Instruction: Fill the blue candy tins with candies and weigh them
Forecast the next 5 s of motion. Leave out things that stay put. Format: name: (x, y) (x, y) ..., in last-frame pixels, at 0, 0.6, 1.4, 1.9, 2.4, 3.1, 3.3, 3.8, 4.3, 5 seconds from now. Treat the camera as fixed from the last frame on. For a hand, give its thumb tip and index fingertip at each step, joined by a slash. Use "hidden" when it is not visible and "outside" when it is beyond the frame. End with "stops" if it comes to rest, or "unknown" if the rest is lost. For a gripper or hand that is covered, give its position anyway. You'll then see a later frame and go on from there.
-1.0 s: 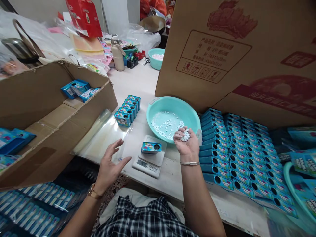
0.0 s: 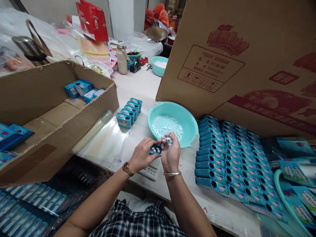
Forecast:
blue candy tin: (155, 150) (152, 150) (152, 151) (154, 151) (152, 151) (152, 151) (152, 151) (156, 151) (156, 151) (152, 155)
handful of white candies: (168, 141) (184, 141) (171, 142) (168, 142) (173, 140) (195, 144) (194, 144) (190, 143) (186, 144) (186, 143)
left hand: (160, 154)/(161, 145) (138, 147)/(136, 134) (149, 152)/(151, 146) (153, 151)/(156, 147) (149, 150)/(151, 144) (136, 158)/(139, 151) (142, 158)/(146, 150) (153, 154)/(158, 149) (153, 152)/(157, 152) (179, 138)/(183, 135)
right hand: (172, 132)/(168, 136) (185, 132)/(185, 136) (176, 132)/(174, 136) (174, 132)/(169, 137) (178, 131)/(175, 136) (196, 137)/(198, 141) (196, 137)/(197, 140) (192, 136)/(192, 139) (189, 134)/(188, 140) (172, 128)/(175, 127)

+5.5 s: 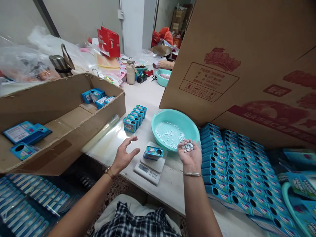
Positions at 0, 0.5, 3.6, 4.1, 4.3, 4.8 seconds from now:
blue candy tin: (153, 153) (147, 150) (128, 130) stops
blue candy tin: (20, 132) (20, 132) hidden hidden hidden (165, 156)
blue candy tin: (39, 134) (39, 134) hidden hidden hidden (166, 144)
handful of white candies: (188, 147) (187, 146) (186, 135) (188, 129) hidden hidden
left hand: (139, 147)/(137, 137) (146, 152)/(147, 143) unknown
right hand: (191, 139)/(191, 141) (188, 138)/(189, 140) (189, 127)/(188, 131) (188, 125)/(187, 124) (187, 124)/(187, 122) (197, 148)/(185, 139)

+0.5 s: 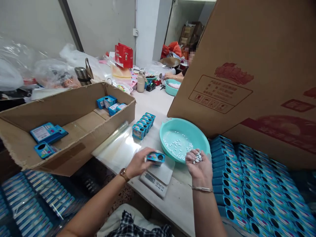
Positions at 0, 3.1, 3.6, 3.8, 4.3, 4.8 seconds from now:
blue candy tin: (156, 158) (136, 136) stops
blue candy tin: (43, 132) hidden hidden hidden (174, 167) (162, 157)
blue candy tin: (57, 134) hidden hidden hidden (175, 153) (193, 160)
handful of white candies: (197, 157) (196, 146) (198, 139) hidden hidden hidden
right hand: (198, 149)/(200, 152) (199, 138)/(198, 141) (197, 136)/(197, 135) (197, 134)/(196, 132) (210, 162)/(196, 151) (208, 174)/(207, 163)

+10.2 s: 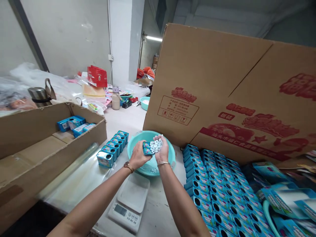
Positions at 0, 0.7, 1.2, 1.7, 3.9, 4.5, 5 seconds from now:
blue candy tin: (148, 145) (151, 145) (151, 146) (143, 142) (139, 149) (150, 154) (154, 152)
blue candy tin: (148, 151) (151, 150) (151, 151) (142, 150) (137, 163) (151, 161) (155, 159)
turquoise plastic basin: (151, 153) (151, 153) (151, 153) (151, 153) hidden (168, 163) (168, 163)
handful of white candies: (156, 145) (154, 145) hidden hidden hidden (162, 146) (161, 152)
left hand: (150, 155)/(147, 142) (153, 155)/(150, 142) (155, 157)/(152, 143) (149, 150)/(143, 139) (144, 156)/(140, 146) (154, 166)/(149, 150) (158, 165)/(153, 149)

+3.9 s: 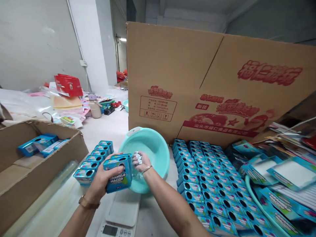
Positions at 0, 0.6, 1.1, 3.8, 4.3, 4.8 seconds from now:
blue candy tin: (118, 159) (132, 161) (136, 158) (137, 154) stops
blue candy tin: (118, 174) (134, 169) (139, 165) (140, 160) stops
handful of white candies: hidden (145, 150) (143, 156) hidden (148, 151) hidden
left hand: (124, 166)/(121, 155) (138, 174)/(130, 157) (142, 171)/(135, 155) (143, 164)/(133, 150) stops

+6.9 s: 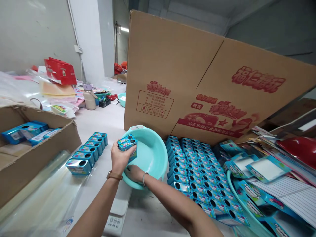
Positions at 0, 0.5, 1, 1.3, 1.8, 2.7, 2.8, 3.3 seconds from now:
blue candy tin: (126, 141) (124, 141) (126, 141) (125, 141) (131, 145) (138, 147) (138, 147) (113, 178)
blue candy tin: (128, 150) (127, 149) (128, 149) (127, 149) (134, 152) (139, 155) (139, 155) (108, 192)
handful of white candies: hidden (148, 158) (151, 154) (152, 151) (155, 147) hidden hidden hidden
right hand: (125, 173)/(126, 175) (145, 150)/(146, 154) (140, 163)/(143, 166) (141, 174)/(143, 173) (152, 140)/(154, 143) (151, 134)/(147, 135) (149, 135)/(145, 135) (155, 149)/(154, 153)

